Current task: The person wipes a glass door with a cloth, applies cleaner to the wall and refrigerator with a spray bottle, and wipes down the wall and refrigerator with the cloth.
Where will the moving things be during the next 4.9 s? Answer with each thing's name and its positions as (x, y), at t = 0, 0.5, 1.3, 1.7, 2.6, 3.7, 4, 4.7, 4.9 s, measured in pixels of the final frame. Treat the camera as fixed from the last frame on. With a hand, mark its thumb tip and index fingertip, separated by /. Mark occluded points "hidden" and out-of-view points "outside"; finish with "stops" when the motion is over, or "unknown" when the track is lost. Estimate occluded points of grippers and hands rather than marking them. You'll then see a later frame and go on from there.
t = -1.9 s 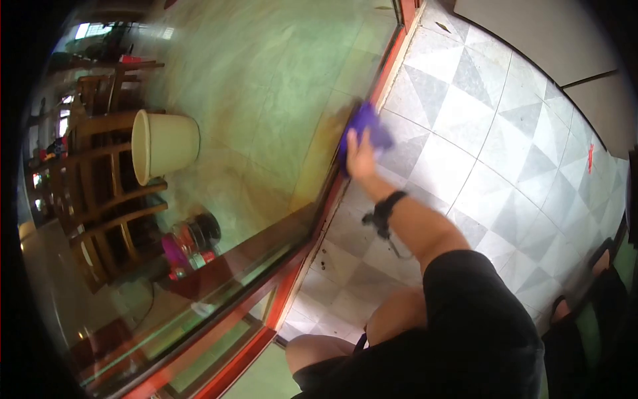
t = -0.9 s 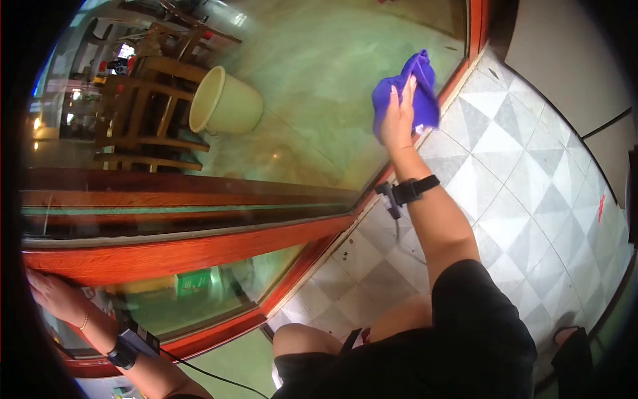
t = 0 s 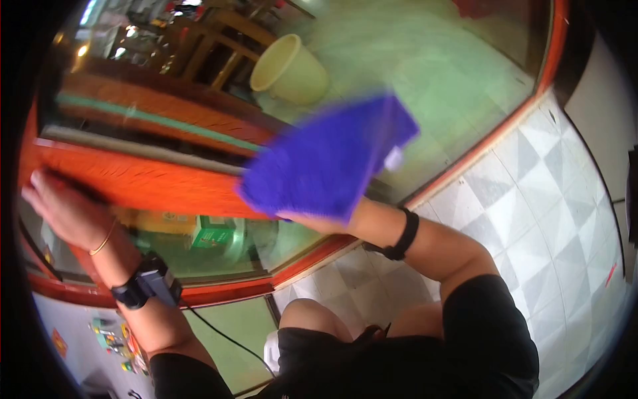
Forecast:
purple cloth: (324, 160) (231, 174) hidden hidden hidden hidden hidden outside outside
sliding glass door with red wooden frame: (339, 65) (339, 65) (339, 65) (339, 65) (339, 65) (131, 25) (60, 132) (189, 389) (189, 389)
right hand: (271, 204)/(261, 184) (218, 223)/(193, 199) unknown

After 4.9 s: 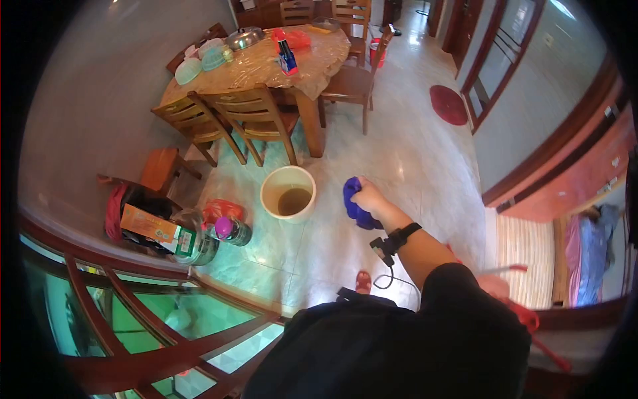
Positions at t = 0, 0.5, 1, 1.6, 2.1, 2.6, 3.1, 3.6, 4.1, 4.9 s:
purple cloth: (357, 203) (326, 139) (383, 107) (367, 89) (321, 157) (234, 322) outside outside outside (236, 370)
blue spray bottle with red trigger: (286, 56) (286, 56) (286, 56) (288, 48) (361, 233) (388, 398) outside outside outside outside
sliding glass door with red wooden frame: (150, 339) (150, 339) (150, 339) (150, 339) (150, 339) (150, 339) outside outside (136, 397) outside
left hand: (212, 312)/(211, 299) (264, 276)/(265, 271) (279, 49)/(271, 47) (288, 34)/(279, 32) (348, 217)/(327, 232) outside outside outside outside outside
right hand: (356, 194)/(354, 183) (324, 126)/(321, 118) (385, 105)/(382, 103) (369, 86)/(362, 87) (318, 155)/(312, 161) (221, 334)/(201, 344) outside unknown

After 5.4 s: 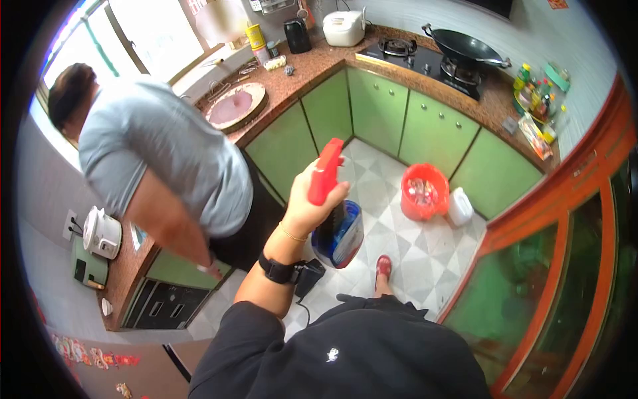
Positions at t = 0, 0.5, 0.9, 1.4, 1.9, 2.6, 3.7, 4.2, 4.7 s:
purple cloth: (486, 285) (432, 179) (345, 86) (314, 71) (311, 67) stops
blue spray bottle with red trigger: (334, 217) (279, 110) (269, 76) (269, 62) stops
left hand: (343, 185)/(336, 151) (264, 77)/(250, 72) (262, 55)/(254, 52) (265, 48)/(256, 45) (266, 67)/(253, 66) (192, 46)/(176, 47) unknown
right hand: (448, 339)/(453, 337) (416, 156)/(418, 155) (326, 53)/(328, 51) (308, 51)/(305, 49) (293, 45)/(291, 46) (254, 56)/(246, 48) unknown

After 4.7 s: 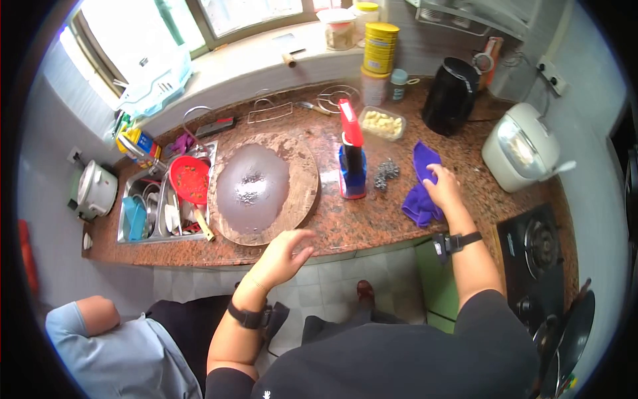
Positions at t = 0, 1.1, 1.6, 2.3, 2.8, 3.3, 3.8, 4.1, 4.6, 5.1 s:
purple cloth: (424, 187) (397, 216) (200, 293) (148, 255) (146, 273) (133, 283) (85, 233) (94, 234) (101, 243) (110, 237)
blue spray bottle with red trigger: (352, 160) (218, 321) (180, 371) (151, 313) (135, 322) (121, 327) (104, 289) (94, 283) (84, 294) (83, 291)
left hand: (312, 247)/(312, 230) (211, 318)/(179, 286) (165, 367)/(149, 352) (134, 302)/(123, 288) (113, 307)/(105, 305) (99, 314)/(93, 313) (91, 276)/(87, 273) (79, 271)/(77, 272) (71, 285)/(69, 289) (68, 281)/(68, 283)
right hand: (425, 183)/(431, 167) (403, 195)/(389, 191) (175, 291)/(176, 284) (132, 240)/(131, 240) (128, 261)/(127, 260) (112, 271)/(115, 274) (71, 227)/(72, 227) (83, 228)/(83, 226) (95, 240)/(92, 237) (108, 240)/(107, 235)

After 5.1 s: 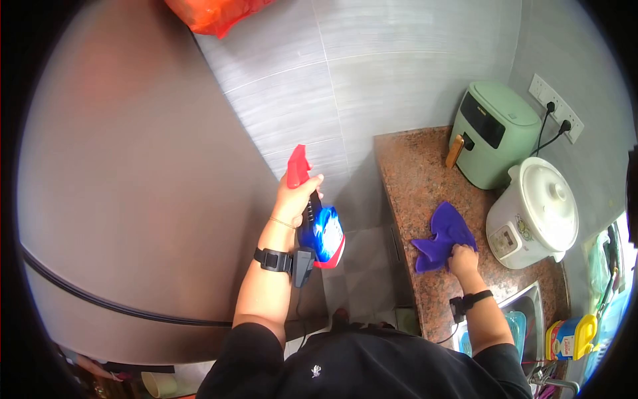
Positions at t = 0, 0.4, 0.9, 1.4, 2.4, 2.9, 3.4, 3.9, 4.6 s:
purple cloth: (444, 237) (453, 151) (380, 34) (282, 68) (321, 118) (415, 1) (431, 12) (493, 43) outside
blue spray bottle with red trigger: (317, 221) (279, 161) (280, 158) (281, 177) (283, 177) (289, 133) (292, 129) (277, 132) (281, 108)
left hand: (322, 174)/(313, 165) (274, 115)/(262, 110) (284, 133)/(272, 123) (293, 165)/(283, 149) (290, 164)/(279, 153) (297, 114)/(291, 99) (308, 103)/(305, 88) (271, 114)/(257, 95) (271, 97)/(267, 88)
right hand: (446, 259)/(453, 249) (471, 128)/(466, 136) (383, 11)/(391, 4) (251, 43)/(245, 35) (314, 96)/(308, 99) outside (401, 4)/outside (478, 20)/(485, 21) outside

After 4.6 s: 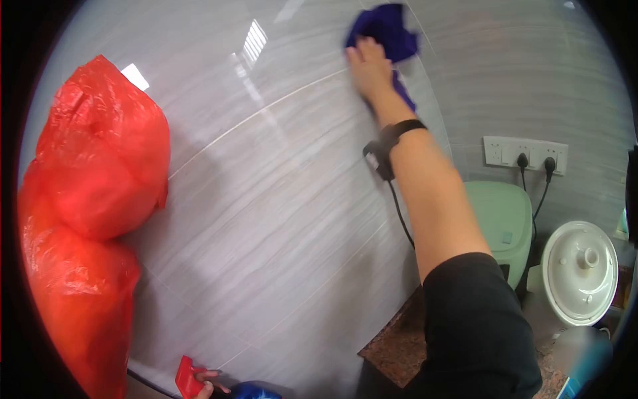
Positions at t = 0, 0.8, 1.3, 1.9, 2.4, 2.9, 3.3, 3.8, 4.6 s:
purple cloth: (387, 45) (402, 241) (384, 272) (326, 316) (383, 308) (305, 337) (299, 246) (210, 323) (207, 278)
blue spray bottle with red trigger: (231, 389) outside (282, 391) outside outside outside outside outside outside
left hand: (212, 384)/(203, 368) (236, 389)/(224, 379) (287, 379)/(277, 355) (316, 398)/(305, 382) outside outside outside outside outside
right hand: (350, 52)/(357, 39) (367, 252)/(374, 240) (377, 245)/(388, 236) (308, 335)/(300, 325) (373, 284)/(382, 280) (296, 351)/(289, 343) (237, 227)/(252, 208) (195, 330)/(196, 317) (189, 276)/(190, 258)

